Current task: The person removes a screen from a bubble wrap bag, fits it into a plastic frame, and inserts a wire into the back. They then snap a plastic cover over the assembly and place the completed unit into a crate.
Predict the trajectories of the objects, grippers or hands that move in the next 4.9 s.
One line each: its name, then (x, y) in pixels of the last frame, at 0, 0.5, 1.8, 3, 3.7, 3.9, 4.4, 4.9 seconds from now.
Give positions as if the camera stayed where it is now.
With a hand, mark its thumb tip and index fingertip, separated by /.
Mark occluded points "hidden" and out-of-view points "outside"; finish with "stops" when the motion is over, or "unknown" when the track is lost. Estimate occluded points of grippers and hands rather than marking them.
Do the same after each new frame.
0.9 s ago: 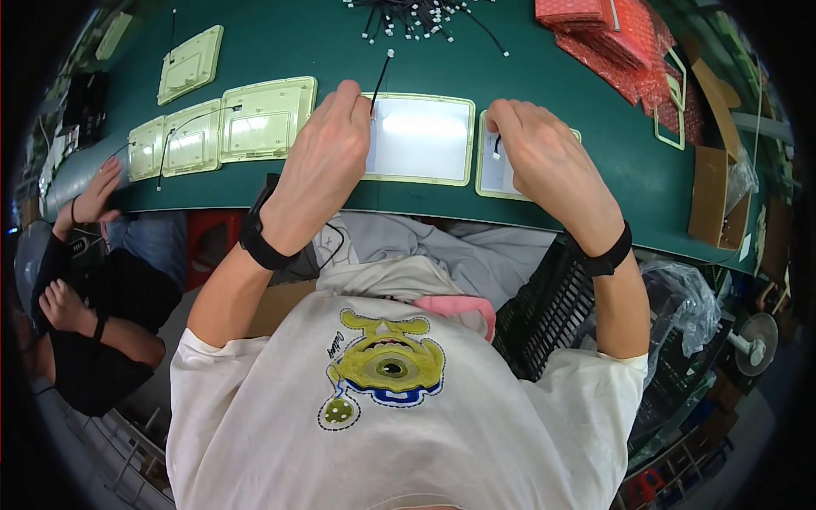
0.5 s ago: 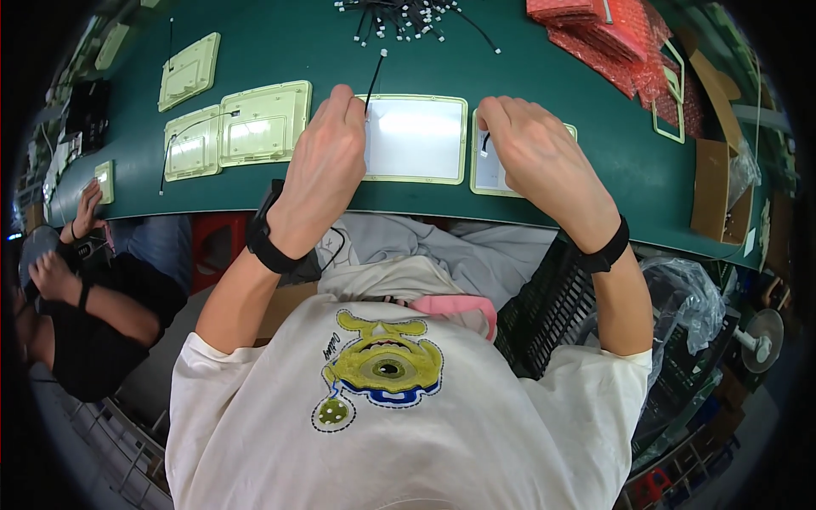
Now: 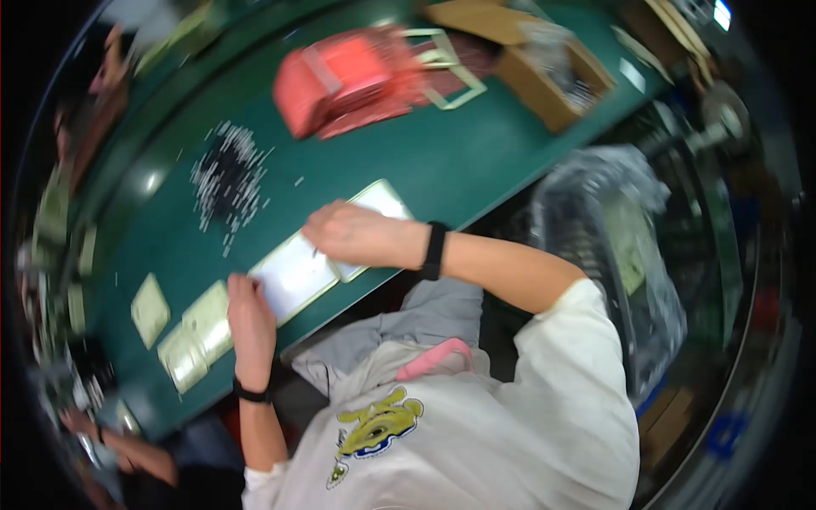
stack of pale green plastic covers: hidden hidden hidden hidden (567, 243) (592, 264) (617, 269) (643, 284)
single pale green plastic cover: hidden hidden hidden hidden hidden (591, 226) (613, 220) (651, 208)
left hand: (257, 288)/(255, 286) (242, 301)/(231, 296) (429, 349)/(423, 342) (455, 343)/(447, 339) (464, 336)/(457, 331) (511, 328)/(509, 323) (621, 238)/(617, 235) (652, 207)/(644, 216)
right hand: (329, 245)/(326, 238) (653, 241)/(650, 246) (582, 255)/(585, 262) (572, 224)/(590, 234) (571, 232)/(568, 234) (597, 248)/(588, 251) (630, 268)/(616, 258) (673, 296)/(649, 263)

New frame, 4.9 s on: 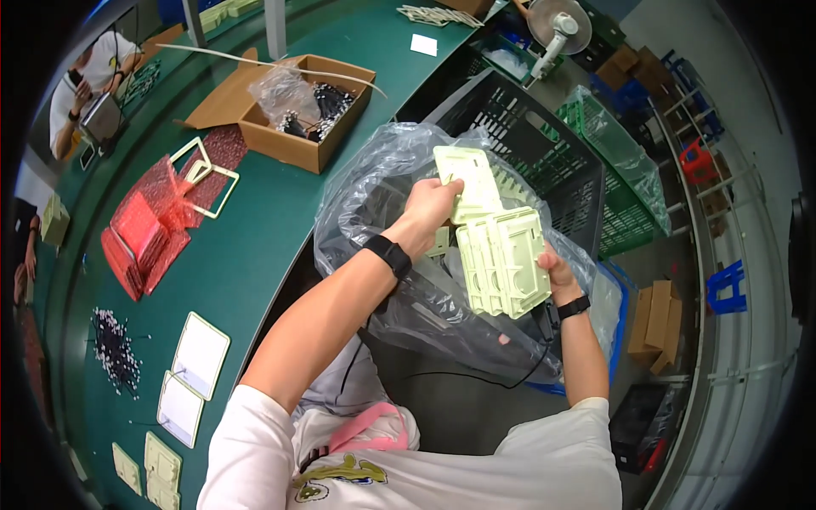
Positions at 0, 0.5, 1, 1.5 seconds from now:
stack of pale green plastic covers: (504, 263) (518, 286) (326, 405) (81, 392)
single pale green plastic cover: (468, 181) (463, 161) (117, 351) (117, 399)
left hand: (465, 182)/(467, 193) (436, 153)/(450, 164) (99, 349)/(110, 337) (103, 392)/(109, 391)
right hand: (542, 258)/(507, 233) (568, 286)/(504, 212) (345, 386)/(298, 360) (68, 385)/(74, 379)

